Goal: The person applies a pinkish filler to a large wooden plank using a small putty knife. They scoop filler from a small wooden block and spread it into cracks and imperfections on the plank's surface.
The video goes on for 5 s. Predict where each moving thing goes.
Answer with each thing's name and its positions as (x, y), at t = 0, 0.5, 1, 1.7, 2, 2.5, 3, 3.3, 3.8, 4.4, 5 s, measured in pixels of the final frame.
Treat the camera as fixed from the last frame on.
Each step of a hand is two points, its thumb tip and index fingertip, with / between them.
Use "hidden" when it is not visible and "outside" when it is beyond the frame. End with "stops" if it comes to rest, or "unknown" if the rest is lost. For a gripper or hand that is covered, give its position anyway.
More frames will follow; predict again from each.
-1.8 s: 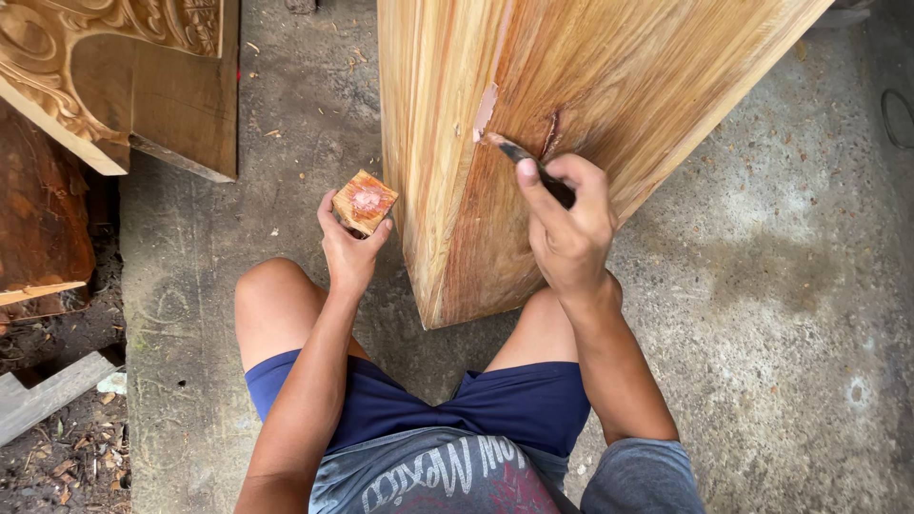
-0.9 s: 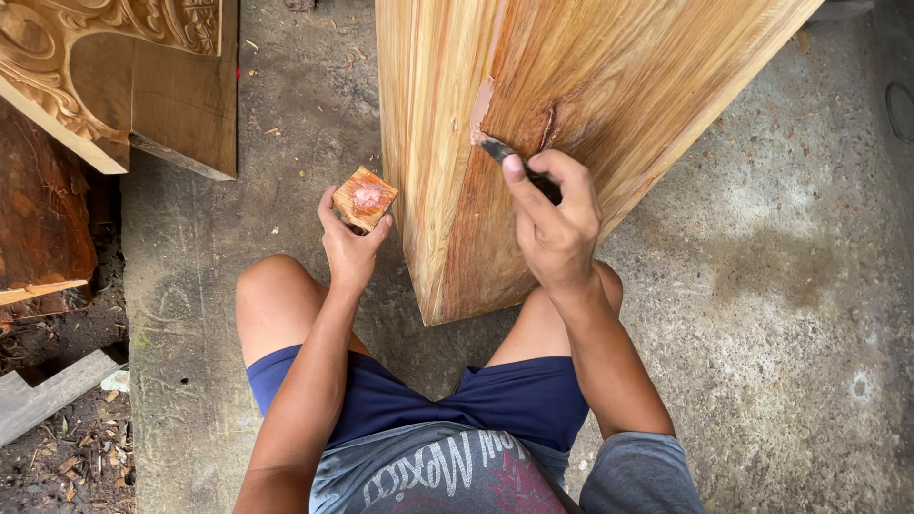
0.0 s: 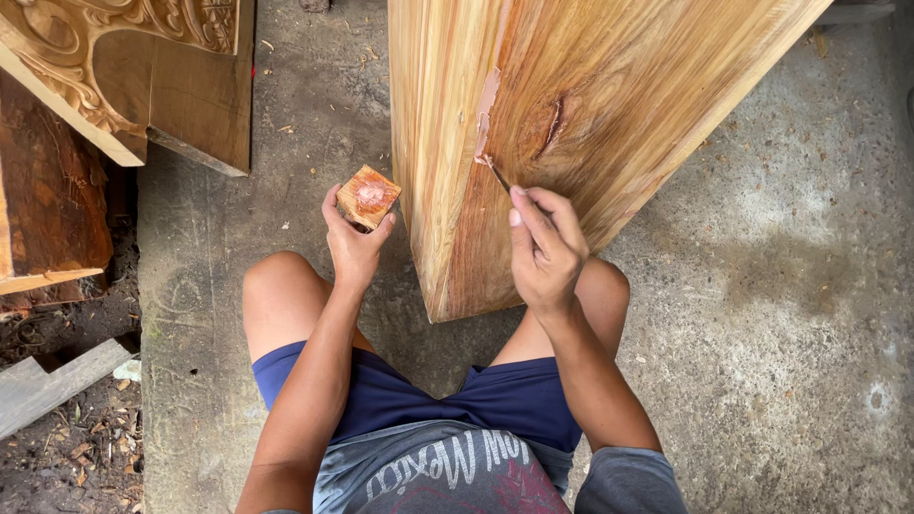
small putty knife: (504, 181) (538, 168) (514, 171) (500, 186) (511, 189) (517, 125) (507, 195) (490, 200) (508, 192) (539, 139) (503, 183)
left hand: (393, 215)/(336, 185) (388, 218)/(331, 188) (390, 217)/(335, 187) (359, 221)/(345, 202) (360, 213)/(348, 197) (373, 215)/(357, 195) (375, 216)/(351, 198) (375, 218)/(349, 200) (389, 221)/(348, 196) stops
right hand: (516, 207)/(518, 186) (539, 188)/(541, 172) (519, 193)/(507, 170) (507, 208)/(501, 186) (518, 214)/(513, 197) (528, 165)/(525, 136) (515, 210)/(505, 195) (496, 230)/(496, 210) (525, 223)/(516, 199) (561, 186)/(553, 157) (524, 210)/(509, 184)

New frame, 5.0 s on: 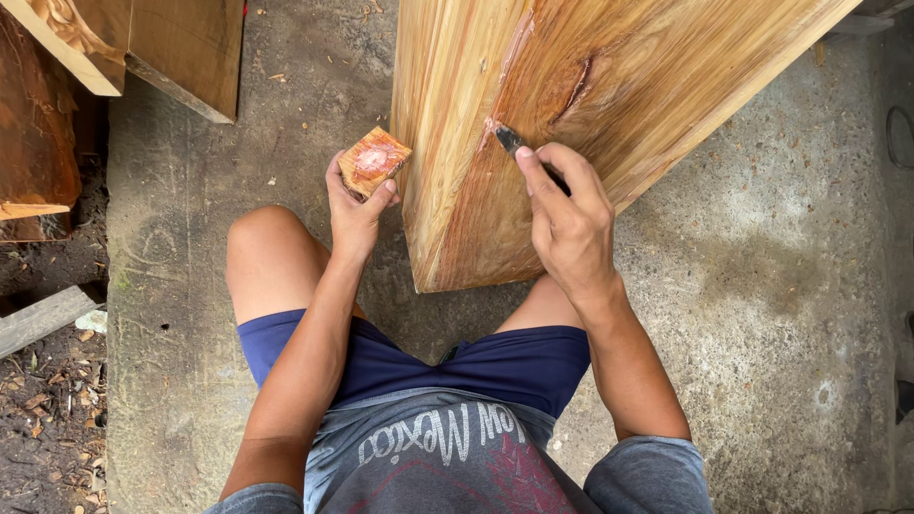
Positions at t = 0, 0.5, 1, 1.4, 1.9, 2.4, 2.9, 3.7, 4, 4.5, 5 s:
small putty knife: (517, 147) (577, 79) (517, 163) (561, 61) (540, 94) (515, 194) (578, 285) (615, 309) (607, 288) (599, 269) (591, 270)
small wooden block with pink filler: (373, 160) (373, 163) (372, 163) (375, 163) (373, 165) (367, 159) (369, 201) (494, 278) (500, 270) (504, 267) (508, 265)
large wooden plank: (570, 89) (570, 89) (570, 89) (570, 89) (570, 89) (570, 89) (570, 89) (567, 108) (584, 108) (596, 103) (603, 95)
left hand: (387, 181)/(346, 151) (389, 184)/(348, 153) (387, 185)/(345, 155) (390, 185)/(350, 153) (391, 184)/(348, 154) (382, 178)/(340, 150) (401, 234)/(337, 184) (483, 308)/(487, 256) (490, 301)/(490, 245) (493, 300)/(488, 242) (500, 299)/(495, 240)
right hand: (535, 179)/(524, 148) (604, 120)/(596, 93) (555, 177)/(535, 153) (594, 83)/(577, 63) (579, 102)/(559, 80) (499, 215)/(507, 198) (559, 288)/(556, 283) (592, 307)/(588, 302) (600, 283)/(590, 278) (586, 271)/(572, 235) (570, 265)/(562, 255)

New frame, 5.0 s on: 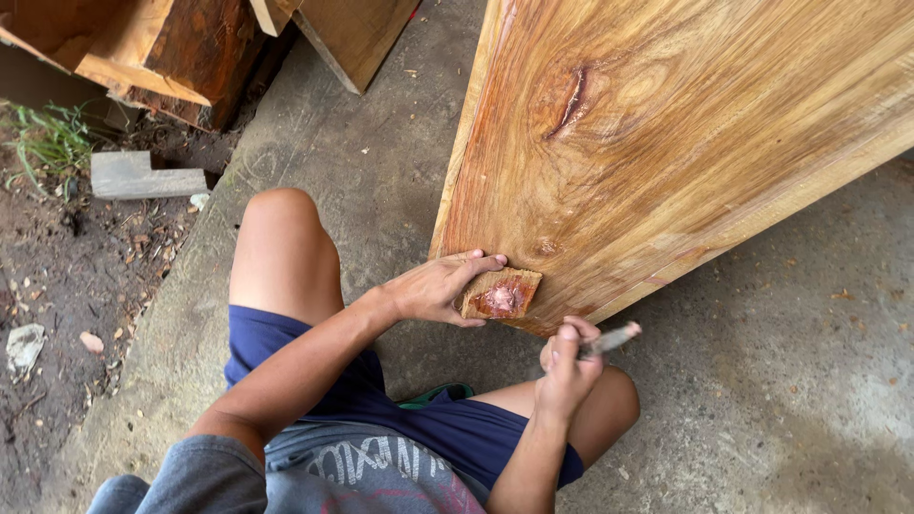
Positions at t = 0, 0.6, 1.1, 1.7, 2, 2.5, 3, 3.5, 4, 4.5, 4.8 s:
small putty knife: (593, 347) (445, 281) (423, 275) (492, 179) (505, 184) (496, 183) (486, 216) (495, 201) (485, 206) (488, 221) (493, 217)
small wooden block with pink filler: (501, 294) (426, 226) (419, 215) (398, 138) (420, 155) (433, 164) (433, 168) stops
large wooden plank: (607, 121) (548, 99) (488, 142) stops
left hand: (480, 324)/(497, 262) (433, 268)/(396, 204) (422, 248)/(389, 184) (374, 156)/(401, 146) (390, 169)/(427, 158) (396, 176)/(441, 162) (391, 178)/(441, 163) stops
right hand: (571, 329)/(571, 317) (457, 308)/(457, 286) (439, 294)/(436, 270) (492, 213)/(495, 188) (504, 220)/(505, 194) (501, 224)/(499, 192) (482, 238)/(489, 216) (488, 224)/(487, 204) (484, 234)/(482, 209) (489, 249)/(493, 231) (490, 241)/(485, 217)

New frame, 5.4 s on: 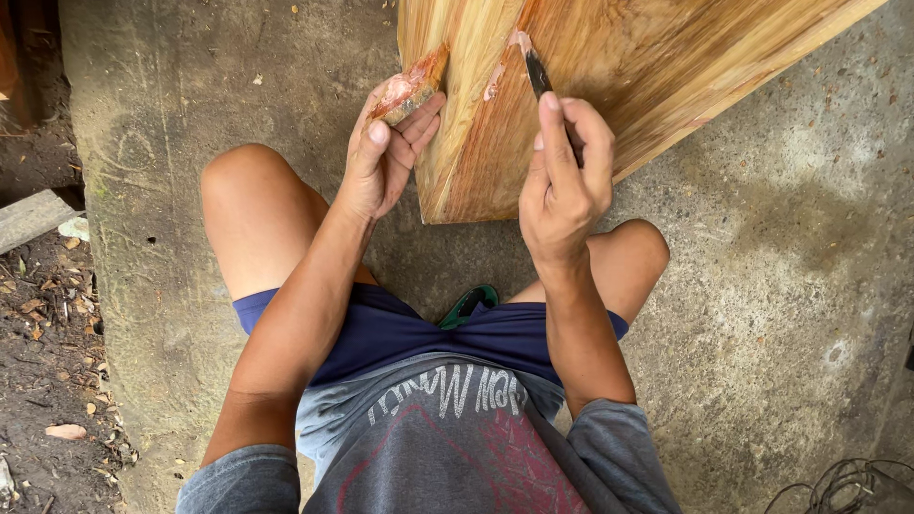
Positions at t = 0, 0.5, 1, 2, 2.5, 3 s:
small putty knife: (540, 79) (496, 143) (509, 141) (519, 137) (512, 150) (546, 126)
right hand: (548, 139)/(550, 104) (505, 173)/(500, 148) (525, 173)/(522, 150) (536, 164)/(525, 144) (533, 168)/(523, 147) (557, 157)/(553, 128)

